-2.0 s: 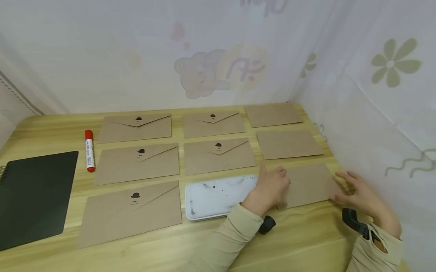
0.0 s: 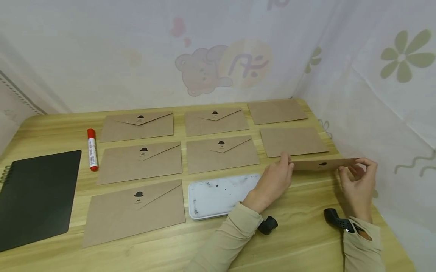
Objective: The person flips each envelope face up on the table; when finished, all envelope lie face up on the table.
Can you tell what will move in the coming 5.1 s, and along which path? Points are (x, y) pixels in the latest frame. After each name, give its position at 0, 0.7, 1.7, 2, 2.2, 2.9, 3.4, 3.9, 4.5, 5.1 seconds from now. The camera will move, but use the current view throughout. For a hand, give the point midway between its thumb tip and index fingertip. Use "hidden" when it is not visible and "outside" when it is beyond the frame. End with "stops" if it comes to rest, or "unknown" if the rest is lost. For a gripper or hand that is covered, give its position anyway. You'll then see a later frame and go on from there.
brown paper envelope with hat print: (323, 165) (320, 167) (313, 173) (310, 176) stops
brown paper envelope with hat print: (294, 142) (294, 142) (294, 142) (294, 142) (294, 142) (294, 142) (294, 142) (294, 142) (297, 139) (302, 132)
left hand: (289, 165) (287, 161) (287, 178) (285, 186) (285, 188) (285, 177) (267, 148) (273, 152) (277, 149) (272, 130)
right hand: (346, 163) (343, 161) (334, 165) (331, 168) (331, 168) (337, 166) (324, 150) (317, 147) (322, 147) (329, 129)

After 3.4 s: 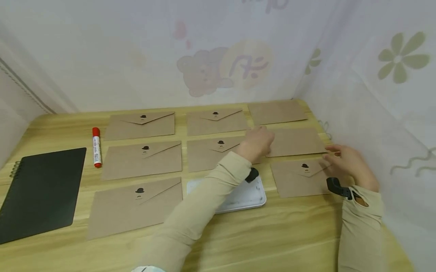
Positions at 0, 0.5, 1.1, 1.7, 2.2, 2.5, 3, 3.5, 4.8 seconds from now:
brown paper envelope with hat print: (293, 142) (293, 142) (296, 140) (301, 133) (301, 130) (300, 130) (300, 131) (297, 133) (291, 142)
left hand: (265, 147) (272, 152) (275, 149) (270, 130) (270, 128) (268, 127) (263, 124) (266, 132) (267, 145)
right hand: (323, 150) (316, 147) (320, 147) (328, 130) (327, 129) (326, 128) (324, 127) (320, 129) (301, 143)

